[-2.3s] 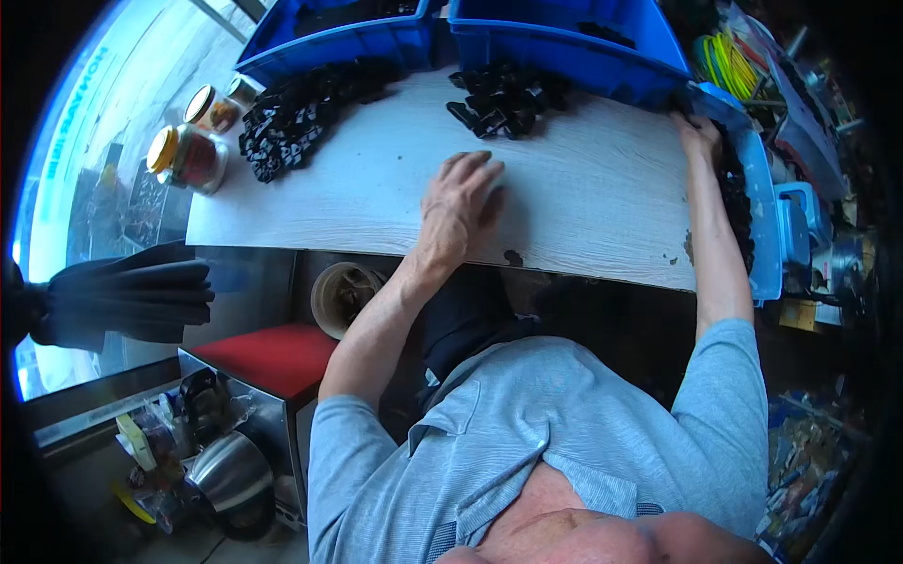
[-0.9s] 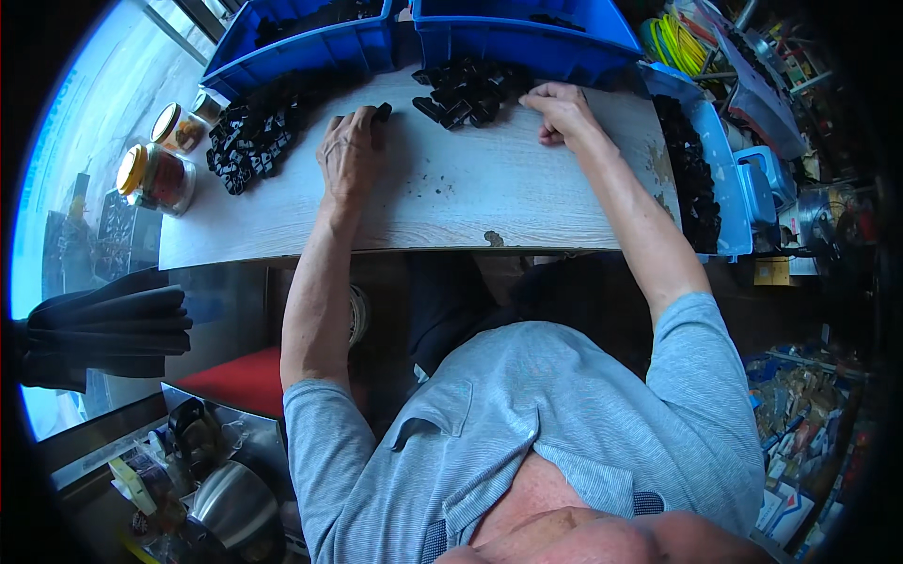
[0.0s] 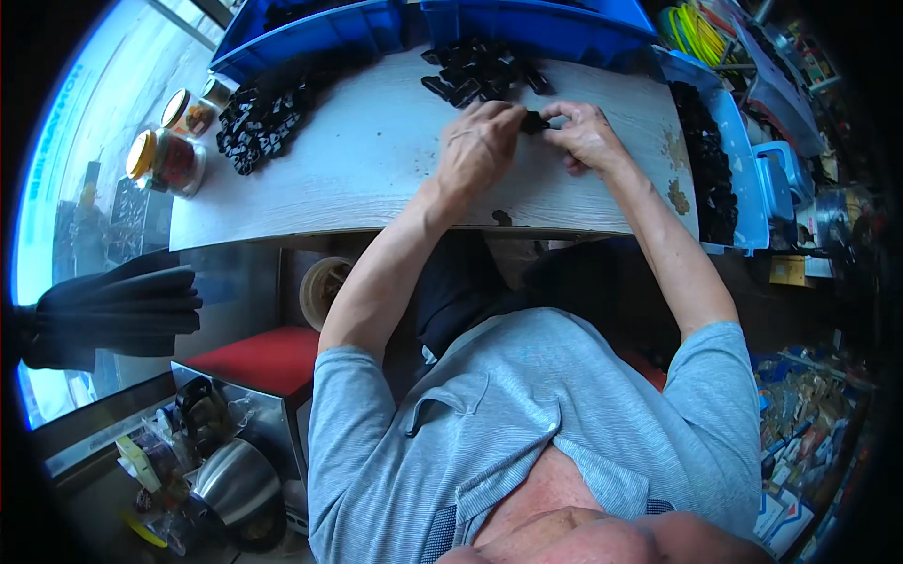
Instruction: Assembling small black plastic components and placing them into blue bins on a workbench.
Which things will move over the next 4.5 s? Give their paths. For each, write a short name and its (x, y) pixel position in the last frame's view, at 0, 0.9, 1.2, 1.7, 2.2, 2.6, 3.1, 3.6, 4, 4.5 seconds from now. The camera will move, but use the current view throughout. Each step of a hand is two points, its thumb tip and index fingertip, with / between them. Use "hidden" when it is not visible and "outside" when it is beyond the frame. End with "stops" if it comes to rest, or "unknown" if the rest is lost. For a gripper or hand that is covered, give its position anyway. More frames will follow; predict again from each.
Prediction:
black plastic housing: (538, 123) (534, 122) (534, 120) (561, 102) hidden hidden hidden hidden hidden hidden
small black plastic insert: hidden hidden hidden (369, 96) (377, 98) (430, 120) (489, 117) (496, 113) hidden hidden
black plastic housing: (538, 82) (538, 82) (538, 82) (538, 82) (538, 82) (532, 80) (526, 99) (523, 110) (526, 123) (530, 125)
left hand: (509, 124)/(519, 105) (402, 70)/(394, 54) (369, 68)/(360, 63) (360, 103)/(358, 94) (373, 111)/(368, 93) (428, 127)/(419, 110) (484, 126)/(480, 110) (490, 119)/(491, 99) (511, 128)/(525, 112) (504, 138)/(529, 115)
right hand: (544, 134)/(541, 119) (541, 139)/(544, 124) (540, 133)/(546, 123) (568, 113)/(573, 108) (621, 89)/(626, 90) (538, 81)/(548, 87) (525, 121)/(534, 120) (528, 123)/(526, 107) (536, 136)/(524, 117) (533, 140)/(522, 123)

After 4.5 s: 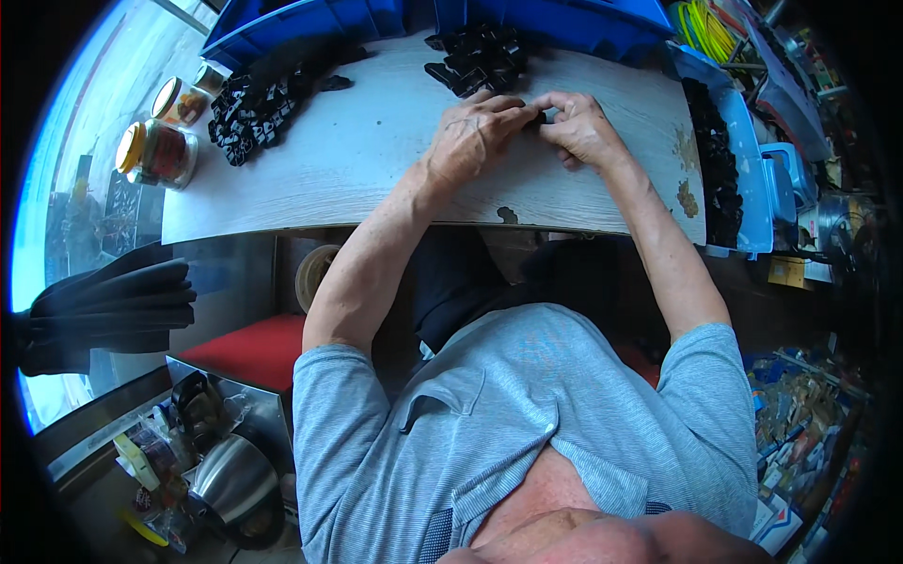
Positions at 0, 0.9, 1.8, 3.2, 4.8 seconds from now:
black plastic housing: (539, 118) (546, 101) hidden hidden hidden
small black plastic insert: (334, 83) (357, 88) (358, 89) (504, 109) hidden
left hand: (511, 130)/(537, 107) (344, 100)/(352, 79) (349, 89)/(341, 94) (495, 111)/(503, 92) (354, 63)/(353, 48)
right hand: (541, 133)/(529, 114) (547, 113)/(555, 104) (542, 90)/(547, 75) (522, 126)/(518, 106) (523, 120)/(529, 106)

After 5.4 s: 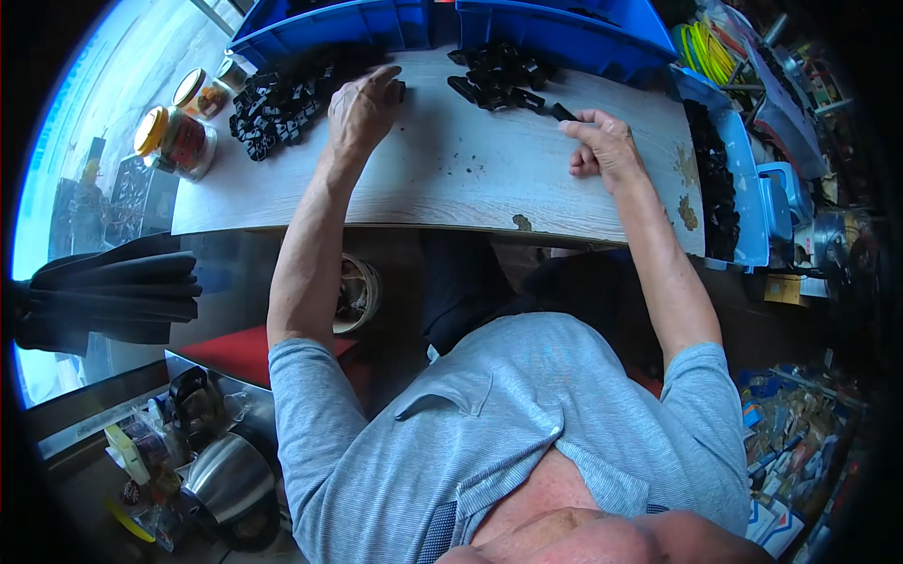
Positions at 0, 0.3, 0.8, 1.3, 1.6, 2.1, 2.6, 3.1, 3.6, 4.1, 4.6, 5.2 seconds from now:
black plastic housing: (563, 114) (649, 106) (681, 122) (681, 122) (681, 122) (681, 122) (681, 122) hidden hidden hidden hidden hidden
small black plastic insert: (398, 90) (418, 100) (446, 108) (500, 109) (512, 121) hidden hidden hidden hidden hidden hidden hidden
black plastic housing: (528, 100) (528, 100) (529, 102) (520, 116) (523, 123) (535, 129) (540, 125) (675, 113) hidden hidden hidden hidden
small black plastic insert: hidden (372, 87) (372, 87) (372, 87) (372, 87) (372, 87) (390, 98) (409, 111) (435, 116) (427, 115) (518, 111) (509, 123)
black plastic housing: hidden hidden hidden hidden hidden hidden hidden hidden hidden (558, 101) (530, 121) (525, 122)
black plastic housing: hidden hidden hidden hidden hidden hidden hidden hidden (550, 75) (553, 100) stops
left hand: (395, 85)/(397, 72) (403, 107)/(413, 92) (439, 128)/(445, 100) (499, 122)/(497, 100) (509, 127)/(512, 111) (512, 142)/(531, 117) (403, 84)/(412, 63) (410, 107)/(413, 89) (426, 130)/(427, 116) (421, 127)/(420, 107) (508, 119)/(508, 105) (510, 133)/(515, 113)
right hand: (561, 126)/(569, 118) (648, 111)/(652, 114) (548, 109)/(557, 97) (516, 133)/(533, 138) (529, 133)/(527, 114) (531, 140)/(526, 125) (541, 137)/(548, 127) (624, 99)/(632, 102) (528, 85)/(545, 70) (552, 91)/(564, 103) (535, 119)/(537, 119) (523, 137)/(527, 127)

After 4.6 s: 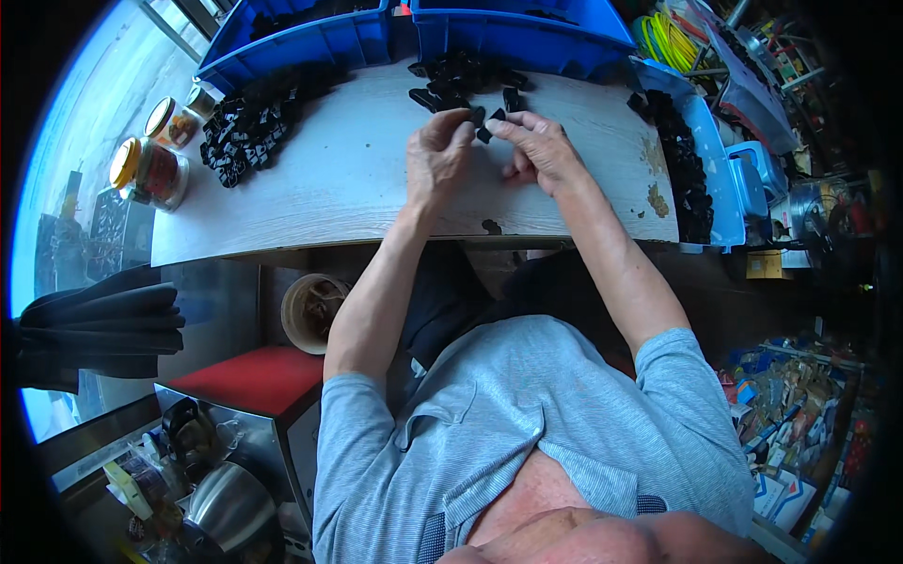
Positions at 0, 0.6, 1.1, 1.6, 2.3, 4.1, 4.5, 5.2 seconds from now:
black plastic housing: (491, 125) (486, 127) (502, 140) (506, 145) (485, 141) (522, 128) (631, 113) hidden
small black plastic insert: hidden hidden hidden hidden hidden (340, 143) (387, 150) (392, 149)
black plastic housing: (512, 100) (512, 100) (512, 100) (512, 100) (512, 100) (512, 100) (512, 100) (494, 98)
left hand: (469, 126)/(468, 112) (472, 140)/(475, 120) (479, 154)/(494, 133) (478, 159)/(503, 137) (268, 145)/(257, 148) (342, 149)/(332, 150) (377, 167)/(375, 152) (397, 165)/(392, 146)
right hand: (495, 123)/(498, 123) (485, 142)/(489, 132) (501, 152)/(494, 135) (500, 157)/(492, 144) (488, 153)/(492, 137) (529, 136)/(532, 130) (617, 95)/(623, 102) (507, 108)/(519, 111)

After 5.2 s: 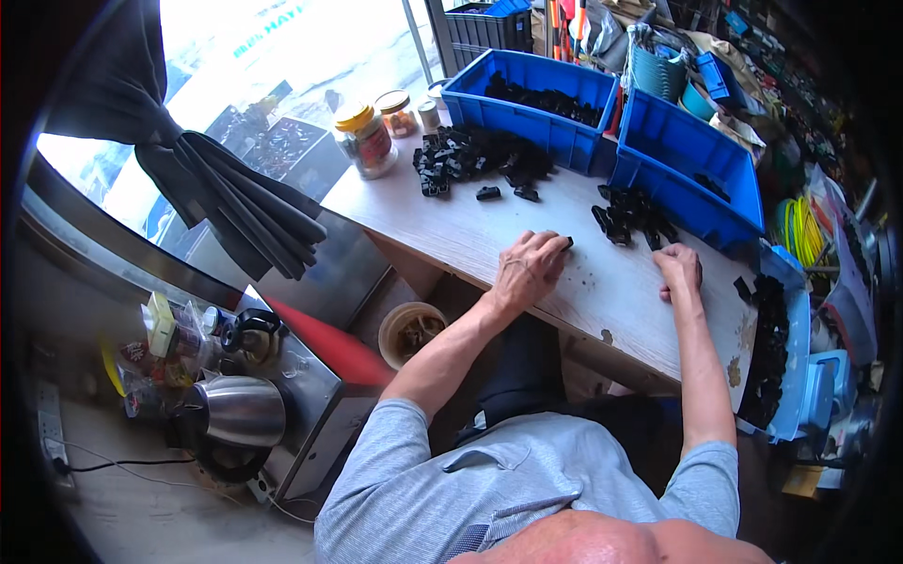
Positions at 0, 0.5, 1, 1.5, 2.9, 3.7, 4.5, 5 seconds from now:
black plastic housing: (653, 240) (656, 233) (633, 272) (617, 277) (629, 279) (629, 278) (623, 273) (635, 269)
left hand: (563, 256)/(567, 240) (573, 269)/(576, 257) (606, 278)/(621, 257) (591, 256)/(594, 236) (613, 278)/(629, 270) (614, 277)/(630, 270) (503, 196)/(507, 180) (509, 208)/(514, 200)
right hand: (655, 252)/(663, 258) (651, 240)/(663, 239) (639, 273)/(644, 285) (630, 272)/(636, 268) (629, 293)/(626, 274) (631, 290)/(627, 272) (622, 286)/(629, 275) (630, 277)/(637, 271)

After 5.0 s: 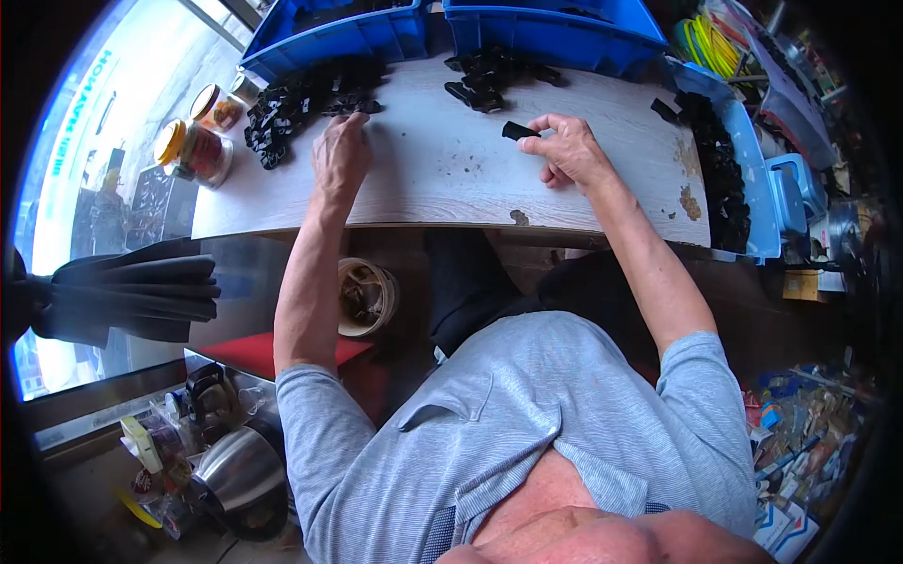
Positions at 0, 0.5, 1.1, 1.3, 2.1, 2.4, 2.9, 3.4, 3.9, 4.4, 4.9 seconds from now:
black plastic housing: (519, 133) (649, 104) stops
small black plastic insert: hidden (364, 147) (377, 145) (419, 145) (500, 114) (510, 121) hidden hidden hidden hidden hidden
black plastic housing: (549, 76) (549, 76) (549, 76) (552, 76) (518, 115) (524, 120) (533, 125) (526, 129) (625, 106) (648, 113) (648, 113)
small black plastic insert: hidden hidden hidden hidden hidden hidden hidden (367, 110) (389, 110) (418, 128) (428, 119)
left hand: (358, 133)/(360, 122) (354, 159)/(361, 132) (371, 166)/(376, 140) (411, 165)/(416, 141) (499, 126)/(500, 106) (505, 126)/(512, 107) (517, 134)/(536, 115) (496, 134)/(509, 105) (380, 122)/(384, 107) (415, 127)/(416, 115) (424, 131)/(421, 121)
right hand: (521, 143)/(528, 132) (646, 99)/(651, 103) (563, 89)/(577, 79) (545, 82)/(561, 73) (532, 129)/(526, 100) (537, 131)/(531, 111) (541, 136)/(532, 124) (534, 138)/(537, 125) (628, 100)/(636, 104) (533, 96)/(554, 100) (534, 100)/(547, 96)

